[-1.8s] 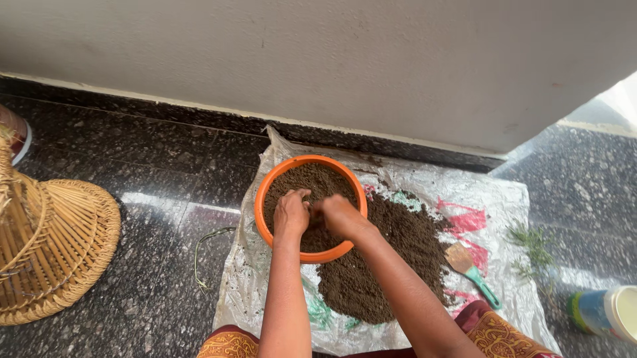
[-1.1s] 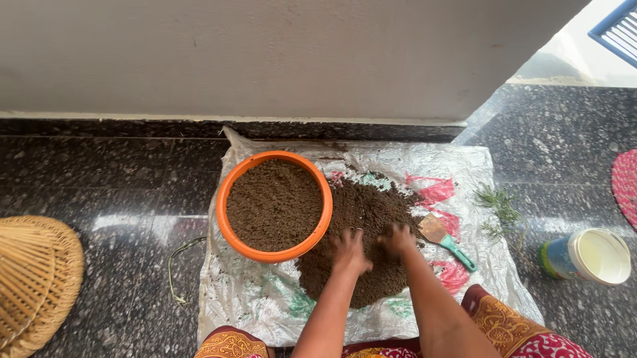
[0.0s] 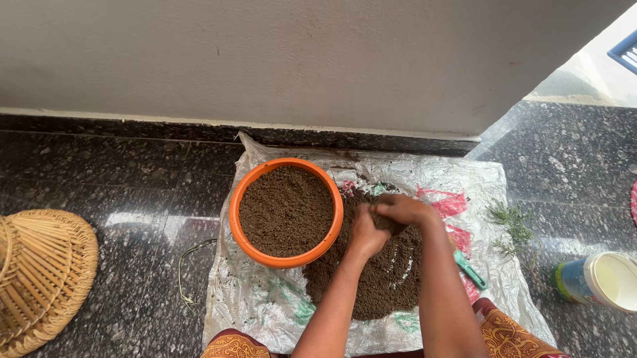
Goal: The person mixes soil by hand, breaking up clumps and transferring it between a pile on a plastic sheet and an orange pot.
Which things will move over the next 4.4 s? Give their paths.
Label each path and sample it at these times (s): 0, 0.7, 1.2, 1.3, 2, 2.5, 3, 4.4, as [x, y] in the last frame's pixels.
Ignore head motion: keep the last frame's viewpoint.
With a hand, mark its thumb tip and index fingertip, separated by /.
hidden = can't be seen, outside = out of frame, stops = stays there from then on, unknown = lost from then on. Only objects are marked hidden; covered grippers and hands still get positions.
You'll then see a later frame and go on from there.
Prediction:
loose dark brown soil: [383, 219] [349, 186] [298, 173] [288, 169] [258, 163] [250, 163] [240, 170] [253, 175]
left hand: [391, 232]/[374, 210] [349, 200]/[340, 173] [298, 184]/[296, 165] [290, 178]/[290, 169] [265, 172]/[265, 163] [257, 180]/[245, 160] [242, 178]/[237, 162] [247, 171]/[244, 168]
right hand: [375, 209]/[379, 200] [359, 175]/[354, 170] [311, 170]/[308, 160] [303, 164]/[300, 156] [268, 152]/[273, 163] [255, 155]/[254, 158] [258, 165]/[242, 158] [290, 151]/[280, 148]

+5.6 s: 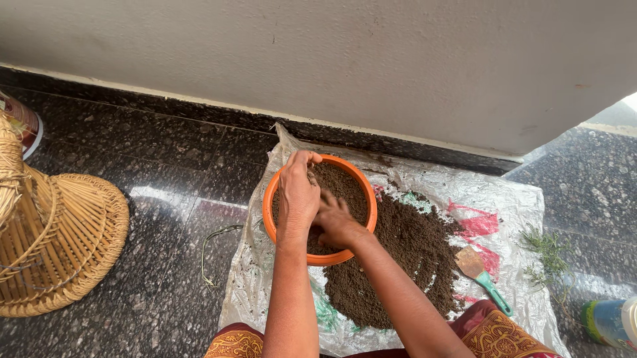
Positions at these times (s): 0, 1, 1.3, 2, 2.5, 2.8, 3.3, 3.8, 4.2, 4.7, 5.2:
loose dark brown soil: [324, 197] [322, 202] [323, 204] [318, 206] [319, 208] [321, 207] [323, 206] [320, 205] [324, 208] [324, 209] [405, 261]
left hand: [309, 175]/[315, 161] [321, 203]/[317, 189] [317, 214]/[314, 196] [301, 197]/[306, 182] [300, 204]/[304, 201] [316, 197]/[304, 181] [307, 182]/[306, 177] [306, 186]/[302, 182] [304, 187]/[299, 176] [326, 198]/[326, 188] [403, 213]/[395, 196]
right hand: [323, 243]/[302, 228] [334, 216]/[324, 200] [327, 210]/[314, 202] [310, 219]/[301, 192] [321, 247]/[299, 245] [357, 212]/[332, 202] [353, 209]/[326, 200] [339, 205]/[326, 182] [306, 222]/[299, 189] [341, 239]/[332, 236] [426, 243]/[428, 227]

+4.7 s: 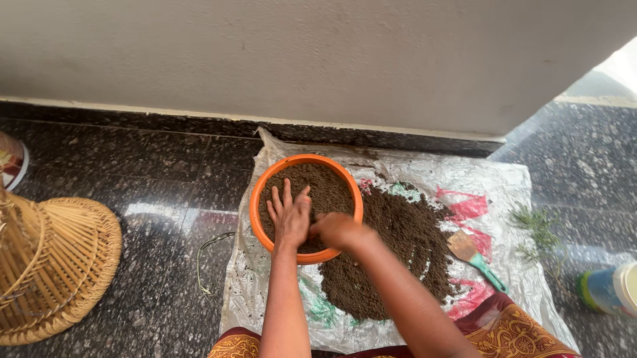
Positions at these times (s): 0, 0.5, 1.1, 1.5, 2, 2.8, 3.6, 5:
loose dark brown soil: [310, 208] [395, 252] [385, 250] [387, 250] [413, 207] [315, 173] [300, 163] [295, 199]
left hand: [307, 197]/[308, 187] [384, 205]/[375, 189] [384, 271]/[377, 232] [396, 262]/[386, 237] [413, 228]/[405, 198] [303, 191]/[295, 168] [280, 175]/[274, 169] [277, 183]/[280, 174]
right hand: [326, 236]/[317, 233] [414, 232]/[415, 217] [389, 244]/[387, 220] [387, 253]/[387, 244] [420, 218]/[412, 202] [325, 180]/[315, 166] [309, 159]/[299, 148] [304, 223]/[297, 221]

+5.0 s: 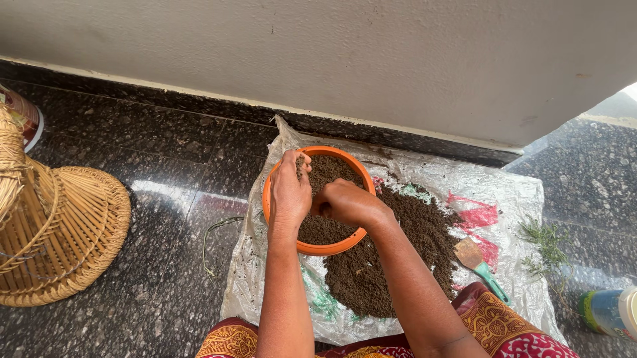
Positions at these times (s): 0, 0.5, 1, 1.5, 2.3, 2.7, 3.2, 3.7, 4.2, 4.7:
loose dark brown soil: [317, 187] [321, 191] [323, 192] [317, 181] [403, 267] [386, 270] [412, 227] [414, 205] [410, 200] [343, 167]
left hand: [301, 169]/[305, 161] [296, 186]/[299, 167] [286, 174]/[285, 152] [303, 167]/[301, 159] [399, 291]/[397, 263] [398, 280]/[386, 259] [423, 237]/[423, 239] [406, 216]/[399, 201] [395, 211]/[399, 205] [330, 172]/[328, 169]
right hand: [323, 211]/[315, 209] [360, 173]/[354, 158] [365, 152]/[350, 145] [325, 164]/[316, 157] [402, 265]/[407, 253] [379, 252]/[395, 250] [408, 219]/[407, 222] [423, 190]/[416, 193] [412, 188]/[406, 192] [351, 163]/[351, 165]

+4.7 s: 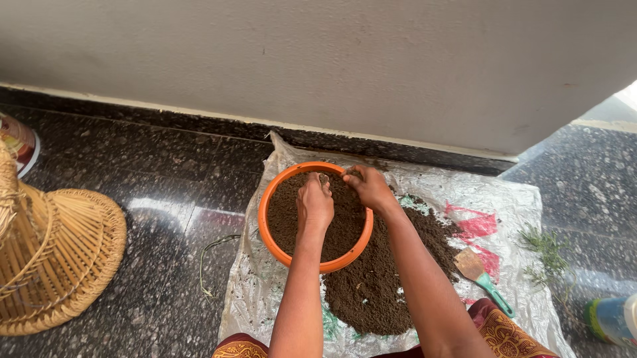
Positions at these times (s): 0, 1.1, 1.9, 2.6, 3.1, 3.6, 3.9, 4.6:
loose dark brown soil: [336, 181] [304, 187] [311, 202] [318, 206] [321, 205] [314, 208] [313, 210] [316, 213]
left hand: [324, 187]/[322, 184] [287, 194]/[290, 181] [283, 195]/[289, 182] [292, 196]/[299, 181] [304, 188]/[311, 183] [301, 191]/[306, 193] [303, 211]/[313, 206] [296, 203]/[302, 203]
right hand: [344, 178]/[345, 179] [316, 166]/[303, 165] [318, 163]/[301, 155] [344, 175]/[334, 169] [344, 180]/[336, 180] [319, 201]/[323, 197] [321, 207]/[318, 209] [328, 195]/[319, 192]

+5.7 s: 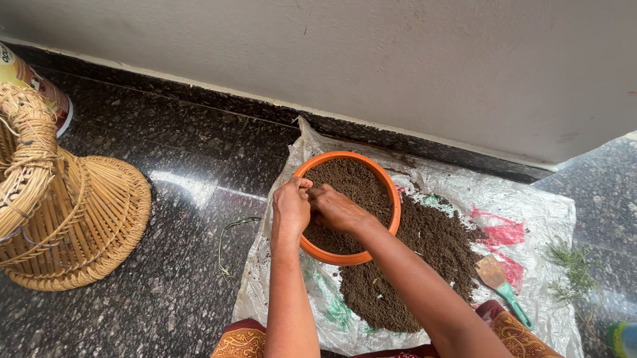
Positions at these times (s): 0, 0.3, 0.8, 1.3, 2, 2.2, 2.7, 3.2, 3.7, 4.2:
left hand: [298, 192]/[308, 183] [318, 204]/[322, 199] [314, 201]/[317, 199] [315, 193]/[315, 194] [303, 194]/[308, 197] [305, 195]/[309, 198] [306, 195]/[310, 199] [306, 195]/[311, 199] [317, 196]/[314, 203] [334, 210]/[332, 203]
right hand: [320, 221]/[312, 215] [352, 204]/[352, 205] [354, 228]/[353, 229] [371, 186]/[363, 168] [323, 227]/[321, 222] [348, 223]/[344, 224] [340, 208]/[321, 204] [321, 200]/[316, 181] [359, 196]/[345, 196] [394, 199]/[380, 193]

